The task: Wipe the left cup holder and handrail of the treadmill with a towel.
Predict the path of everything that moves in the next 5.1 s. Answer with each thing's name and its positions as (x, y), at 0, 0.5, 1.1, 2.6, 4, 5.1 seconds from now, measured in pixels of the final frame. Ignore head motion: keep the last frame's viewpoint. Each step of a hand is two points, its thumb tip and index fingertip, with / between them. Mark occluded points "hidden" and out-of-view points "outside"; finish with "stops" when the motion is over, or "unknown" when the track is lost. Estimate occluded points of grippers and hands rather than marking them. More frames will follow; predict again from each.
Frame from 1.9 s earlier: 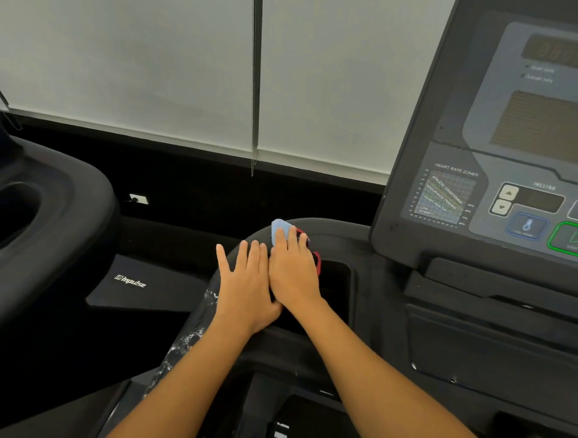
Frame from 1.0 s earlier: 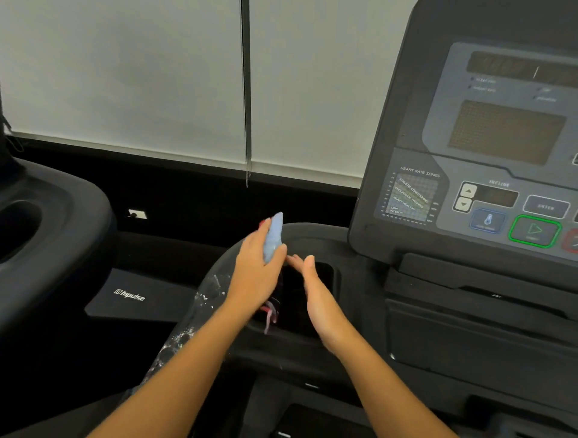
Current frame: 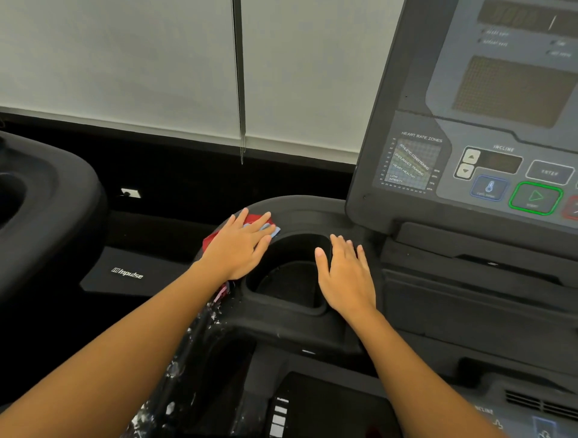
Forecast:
blue and red patchwork towel: (246, 231) (218, 264) (211, 279) (246, 232) hidden (282, 286)
left hand: (270, 234)/(274, 219) (244, 275)/(252, 247) (239, 287)/(241, 255) (276, 233)/(282, 222) (217, 260)/(220, 241) (239, 273)/(246, 257)
right hand: (320, 249)/(333, 232) (319, 251)/(333, 233) (319, 251)/(333, 233) (317, 249)/(333, 233) (303, 276)/(298, 257) (303, 297)/(286, 286)

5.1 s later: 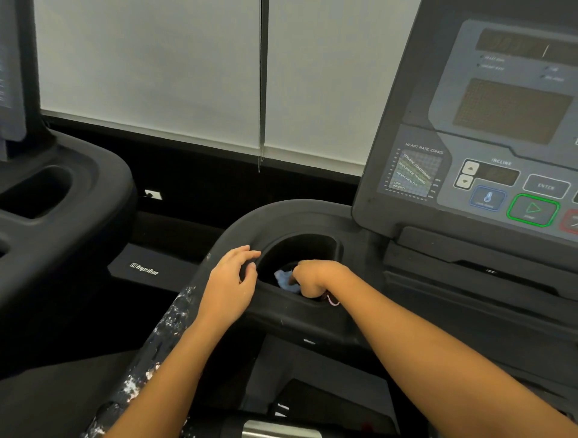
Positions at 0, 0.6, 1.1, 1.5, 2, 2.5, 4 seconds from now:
blue and red patchwork towel: (289, 281) (288, 281) (264, 273) (203, 275) (220, 260) (199, 289) (197, 294)
left hand: (251, 262)/(258, 248) (245, 259)/(253, 244) (266, 261)/(259, 244) (222, 278)/(182, 248) (243, 266)/(234, 245) (218, 299)/(212, 279) (212, 306)/(210, 279)
right hand: (308, 292)/(293, 283) (289, 284)/(270, 274) (296, 231)/(253, 247) (264, 269)/(252, 266) (257, 294)/(260, 269) stops

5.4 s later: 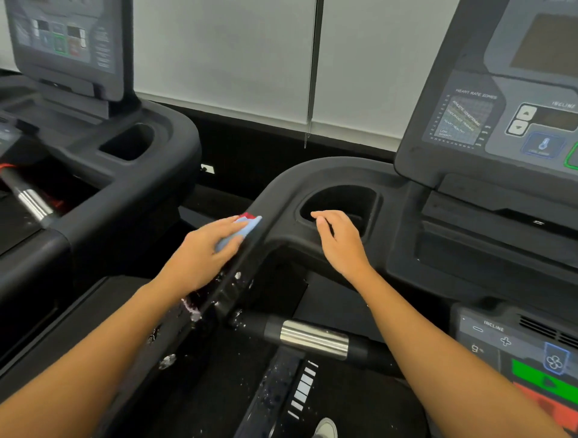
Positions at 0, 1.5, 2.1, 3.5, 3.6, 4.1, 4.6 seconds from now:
blue and red patchwork towel: (235, 234) (220, 264) (213, 264) (212, 276) (208, 286) (233, 235) (209, 253)
left hand: (240, 234)/(249, 212) (182, 348)/(152, 313) (184, 345)/(150, 312) (187, 341)/(151, 311) (186, 344)/(152, 310) (181, 346)/(152, 311) (182, 344)/(152, 308)
right hand: (321, 218)/(312, 212) (218, 273)/(216, 251) (209, 271)/(204, 254) (211, 287)/(205, 262) (212, 297)/(202, 273) (231, 239)/(227, 224) (199, 256)/(205, 262)

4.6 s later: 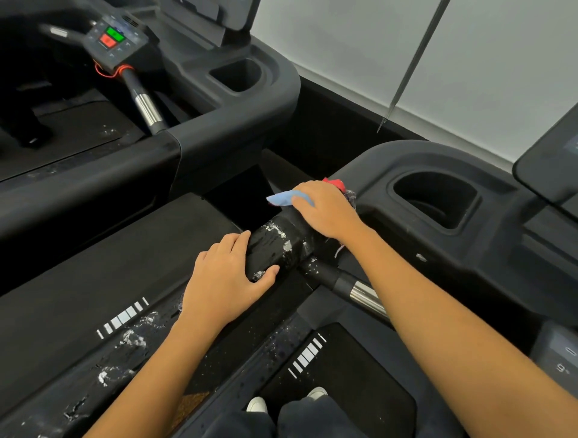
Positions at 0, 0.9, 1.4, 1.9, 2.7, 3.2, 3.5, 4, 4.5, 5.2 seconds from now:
blue and red patchwork towel: (305, 196) (286, 218) (290, 216) (295, 224) (302, 228) (315, 225) (323, 232) (320, 248) (323, 246) (314, 309)
left hand: (278, 264)/(250, 227) (278, 264)/(245, 215) (278, 262)/(245, 214) (278, 265)/(245, 219) (275, 265)/(251, 229) (282, 267)/(252, 229) (281, 266)/(252, 229) (280, 266)/(251, 227) (283, 267)/(252, 228) (346, 337)/(326, 281)
right hand: (297, 196)/(297, 204) (267, 214)/(262, 215) (280, 211)/(270, 211) (289, 222)/(284, 215) (302, 235)/(300, 221) (314, 231)/(319, 210) (323, 232)/(332, 213) (337, 231)/(341, 218) (342, 230)/(330, 226) (348, 291)/(299, 286)

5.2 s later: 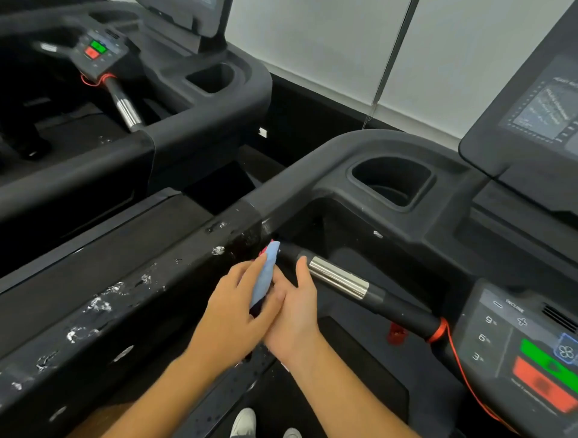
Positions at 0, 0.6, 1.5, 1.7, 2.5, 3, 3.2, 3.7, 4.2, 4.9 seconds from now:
blue and red patchwork towel: (264, 275) (240, 220) (233, 235) (242, 226) (220, 244) (235, 223) (221, 248) (224, 223) (212, 267) (270, 268)
left hand: (283, 293)/(274, 250) (262, 236)/(255, 205) (256, 256)/(276, 222) (274, 232)/(268, 192) (247, 252)/(230, 222) (263, 220)/(242, 192) (253, 265)/(231, 220) (239, 198)/(230, 202) (206, 232)/(206, 223) (177, 263)/(185, 251)
right hand: (297, 260)/(255, 260) (308, 242)/(303, 234) (300, 247)/(306, 253) (299, 249)/(306, 251) (300, 251)/(308, 255) (301, 250)/(307, 251) (300, 251)/(307, 250) (298, 252)/(306, 251) (297, 245)/(297, 231) (275, 254)/(284, 229)

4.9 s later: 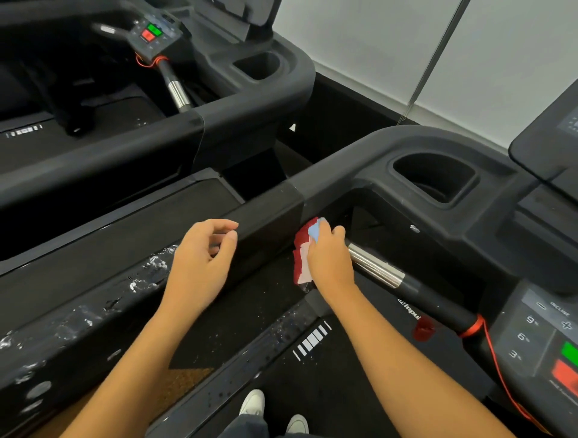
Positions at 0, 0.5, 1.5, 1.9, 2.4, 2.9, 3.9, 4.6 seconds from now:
blue and red patchwork towel: (307, 250) (295, 277) (220, 258) (292, 207) (212, 256) (200, 263) (170, 301) (138, 332)
left hand: (231, 231)/(239, 221) (163, 232)/(176, 223) (178, 292)/(150, 252) (181, 289)/(151, 249) (181, 288)/(150, 248) (178, 287)/(149, 248) (152, 287)/(141, 263) (138, 324)/(100, 289)
right hand: (313, 237)/(324, 214) (297, 263)/(298, 239) (222, 264)/(219, 230) (297, 191)/(302, 171) (209, 250)/(210, 223) (201, 250)/(199, 222) (171, 285)/(174, 252) (167, 305)/(142, 301)

